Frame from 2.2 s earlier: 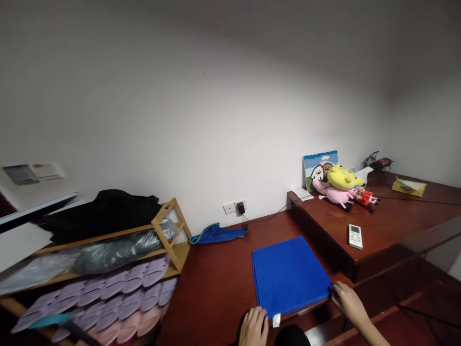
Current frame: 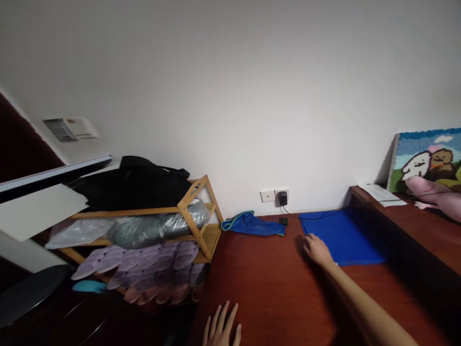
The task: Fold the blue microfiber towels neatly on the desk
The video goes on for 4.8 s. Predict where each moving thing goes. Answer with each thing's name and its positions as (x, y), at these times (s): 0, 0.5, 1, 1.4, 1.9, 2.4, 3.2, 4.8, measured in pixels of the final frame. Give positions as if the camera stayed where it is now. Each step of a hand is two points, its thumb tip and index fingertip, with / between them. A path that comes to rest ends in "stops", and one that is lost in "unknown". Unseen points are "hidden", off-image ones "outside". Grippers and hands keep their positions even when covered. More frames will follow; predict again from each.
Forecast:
blue towel with green trim: (252, 225) (253, 240) outside hidden hidden hidden hidden (301, 325)
left hand: (234, 326)/(237, 304) (234, 327)/(237, 305) outside outside unknown
right hand: (307, 242)/(303, 238) (283, 272)/(275, 270) outside outside unknown

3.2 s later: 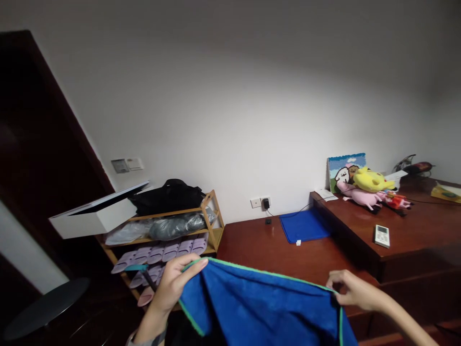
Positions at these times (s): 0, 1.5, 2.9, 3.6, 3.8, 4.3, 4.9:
blue towel with green trim: (267, 308) (275, 272) (278, 263) stops
left hand: (209, 258)/(204, 273) (231, 243)/(231, 247) (256, 253)/(254, 246) (246, 251)/(242, 244) (244, 251)/(240, 244) (272, 248)/(271, 240) (279, 248)/(277, 240)

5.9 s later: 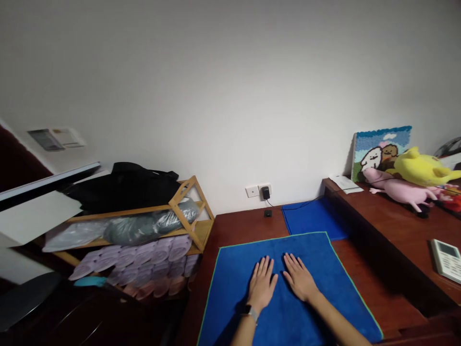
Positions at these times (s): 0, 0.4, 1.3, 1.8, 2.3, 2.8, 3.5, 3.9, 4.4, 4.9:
blue towel with green trim: (282, 286) (279, 290) (278, 291) (278, 291) (278, 290) (278, 278) (275, 271) (275, 272) (274, 269) (275, 268)
left hand: (271, 276)/(269, 259) (222, 286)/(216, 273) (213, 321)/(211, 300) (242, 324)/(239, 300) (220, 308)/(218, 289) (222, 258)/(221, 251) (222, 251)/(220, 243) (251, 251)/(250, 241) (260, 251)/(258, 239) (260, 249)/(258, 238)
right hand: (286, 272)/(284, 257) (323, 266)/(323, 253) (328, 294)/(327, 275) (335, 297)/(332, 278) (338, 293)/(335, 275) (329, 233)/(328, 234) (320, 225)/(321, 228) (299, 237)/(297, 230) (275, 245)/(275, 233) (292, 237)/(293, 227)

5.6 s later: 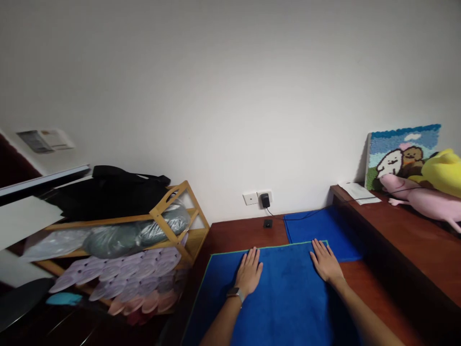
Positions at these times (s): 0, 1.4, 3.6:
blue towel with green trim: (277, 294) (277, 310) (275, 298)
left hand: (262, 264)/(261, 250) (237, 285)/(234, 268) unknown
right hand: (311, 253)/(312, 241) (313, 254)/(314, 241) (326, 248)/(322, 241)

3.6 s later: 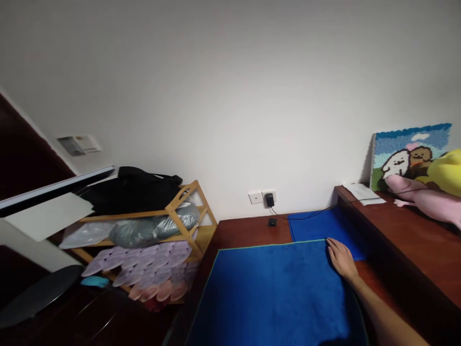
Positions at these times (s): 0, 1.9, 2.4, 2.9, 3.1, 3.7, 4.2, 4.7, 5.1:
blue towel with green trim: (277, 293) (233, 300) (229, 303) outside outside outside outside (245, 323) (248, 327)
right hand: (328, 248)/(324, 241) (217, 259)/(212, 262) (216, 254)/(214, 255) (235, 239)/(240, 238) (250, 244)/(256, 237) outside/(323, 312) (393, 343)/(369, 306) (250, 244)/(249, 241) (281, 311)/(283, 289)

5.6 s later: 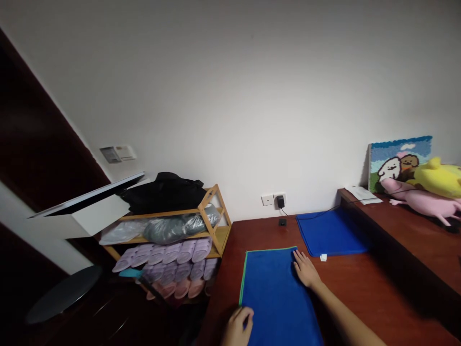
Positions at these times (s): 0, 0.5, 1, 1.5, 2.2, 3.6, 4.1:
blue towel with green trim: (276, 296) (272, 284) (277, 287) (276, 283) (275, 281) (276, 281) (277, 278)
left hand: (250, 315)/(256, 319) (288, 260)/(287, 248) (262, 262)/(260, 252) (263, 258)/(260, 248) (294, 257)/(293, 247) (260, 253)/(255, 245) (270, 255)/(267, 244)
right hand: (295, 263)/(294, 252) (292, 260)/(293, 249) (290, 260)/(293, 248) (290, 257)/(293, 246) (294, 257)/(293, 246) (290, 254)/(292, 243) (290, 254)/(293, 244)

